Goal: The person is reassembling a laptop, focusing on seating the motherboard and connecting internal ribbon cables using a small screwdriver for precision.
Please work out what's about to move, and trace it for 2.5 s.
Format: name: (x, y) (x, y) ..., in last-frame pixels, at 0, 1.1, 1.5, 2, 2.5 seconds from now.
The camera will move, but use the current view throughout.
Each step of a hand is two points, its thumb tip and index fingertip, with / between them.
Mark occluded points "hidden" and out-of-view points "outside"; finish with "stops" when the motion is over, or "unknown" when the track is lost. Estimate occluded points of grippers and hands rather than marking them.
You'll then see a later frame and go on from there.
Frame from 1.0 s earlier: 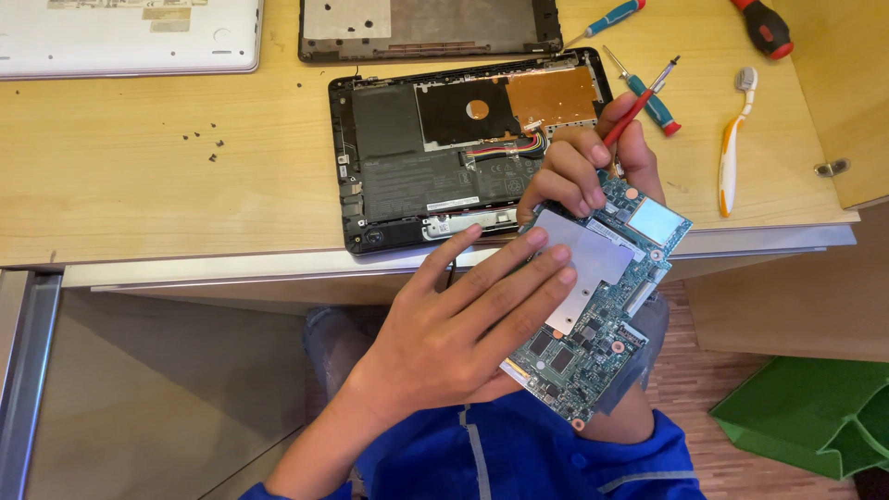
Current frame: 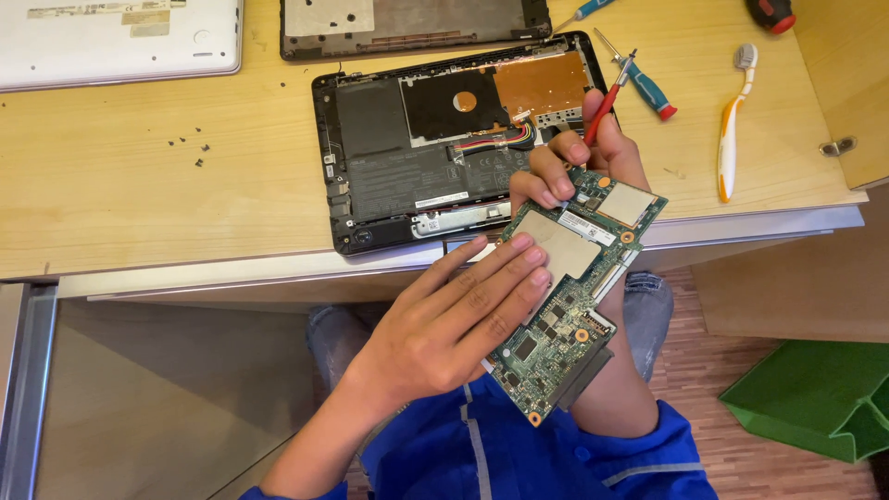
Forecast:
green laptop motherboard with metal shield: (563, 289) (453, 209) (429, 208) (408, 194) (404, 192)
thin red precision screwdriver: (607, 101) (576, 124) (616, 174) (447, 252) (432, 253)
left hand: (505, 314)/(542, 277) (423, 235)/(459, 238) (394, 238)/(419, 208) (389, 237)/(419, 229) (394, 250)/(403, 218)
right hand: (608, 120)/(591, 95) (581, 135)/(567, 120) (614, 202)/(616, 183) (452, 252)/(440, 235) (443, 261)/(431, 245)

